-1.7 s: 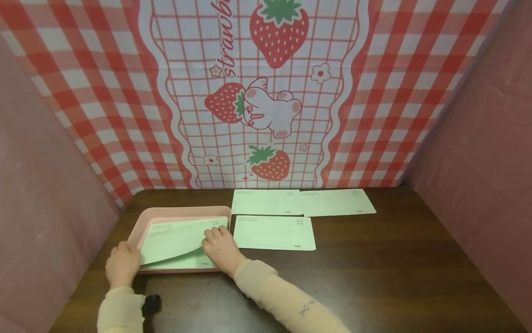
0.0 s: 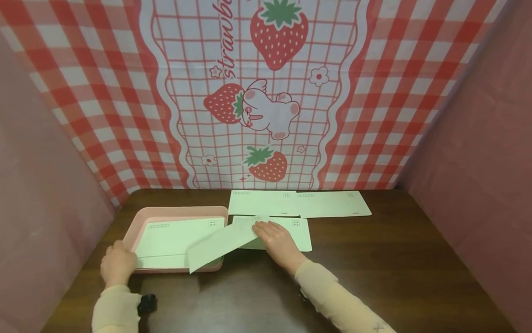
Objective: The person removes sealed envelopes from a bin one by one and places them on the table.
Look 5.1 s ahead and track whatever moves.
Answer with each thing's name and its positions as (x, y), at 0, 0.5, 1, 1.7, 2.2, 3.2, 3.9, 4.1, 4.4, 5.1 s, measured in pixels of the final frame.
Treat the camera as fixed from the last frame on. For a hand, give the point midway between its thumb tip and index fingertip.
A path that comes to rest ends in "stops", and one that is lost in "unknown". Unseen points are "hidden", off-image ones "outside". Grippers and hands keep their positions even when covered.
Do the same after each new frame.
white envelope: (226, 241) (269, 225) (329, 216) (350, 232) stops
right hand: (264, 228) (307, 218) (361, 217) (376, 237) (373, 240) (291, 225) (212, 240) (208, 242) (210, 241) (216, 241)

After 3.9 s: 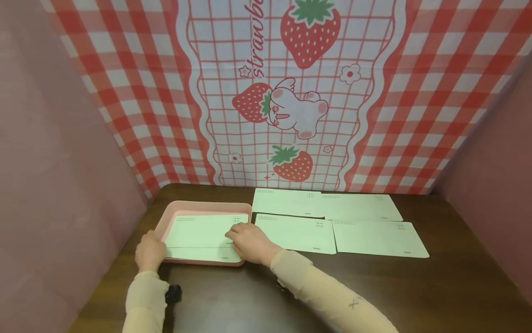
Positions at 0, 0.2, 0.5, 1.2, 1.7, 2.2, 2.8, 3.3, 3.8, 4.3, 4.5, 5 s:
white envelope: (205, 231) (205, 231) (206, 232) (206, 230) (206, 233) (208, 235) (244, 253) (288, 267) (299, 267) stops
right hand: (236, 236) (233, 238) (234, 237) (239, 237) (241, 235) (243, 231) (292, 247) (336, 272) (343, 275) (336, 288) (337, 289) unknown

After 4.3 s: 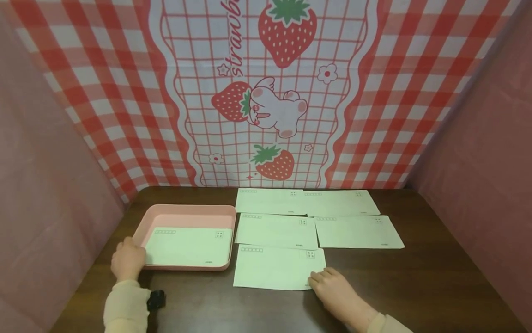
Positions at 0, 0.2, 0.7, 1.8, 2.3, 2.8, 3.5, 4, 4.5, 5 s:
white envelope: (188, 246) (188, 246) (188, 246) (188, 245) (188, 242) (187, 243) (187, 246) (188, 244) (223, 244) (292, 255)

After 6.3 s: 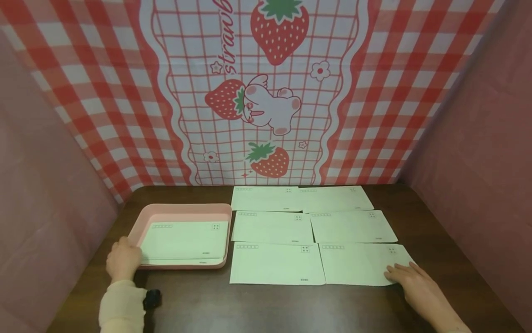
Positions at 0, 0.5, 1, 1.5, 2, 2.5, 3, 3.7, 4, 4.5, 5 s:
white envelope: (184, 240) (184, 240) (184, 240) (184, 240) (185, 238) (184, 238) (184, 238) (183, 241) (194, 241) (243, 247) (280, 288)
right hand: (400, 277) (386, 270) (291, 244) (209, 243) (208, 251) (210, 249) (208, 247) (210, 247) (221, 241) (272, 251) (300, 313)

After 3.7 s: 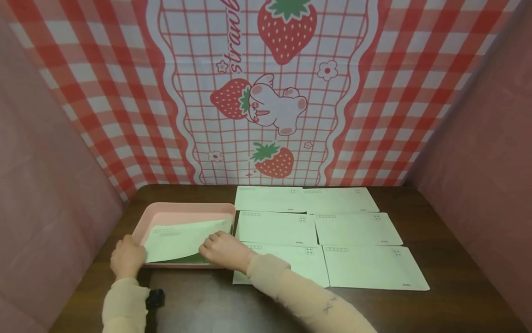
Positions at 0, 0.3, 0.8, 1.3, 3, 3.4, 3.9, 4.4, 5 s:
white envelope: (188, 242) (199, 242) (248, 251) (285, 292) (285, 313) stops
right hand: (213, 247) (224, 242) (277, 253) (304, 316) outside (285, 291) (219, 247) stops

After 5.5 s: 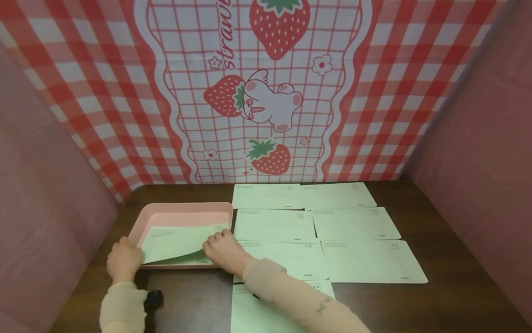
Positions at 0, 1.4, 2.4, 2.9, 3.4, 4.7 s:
white envelope: (185, 243) (304, 276) (386, 298) (388, 308) stops
right hand: (218, 244) (354, 260) (435, 305) (424, 324) unknown

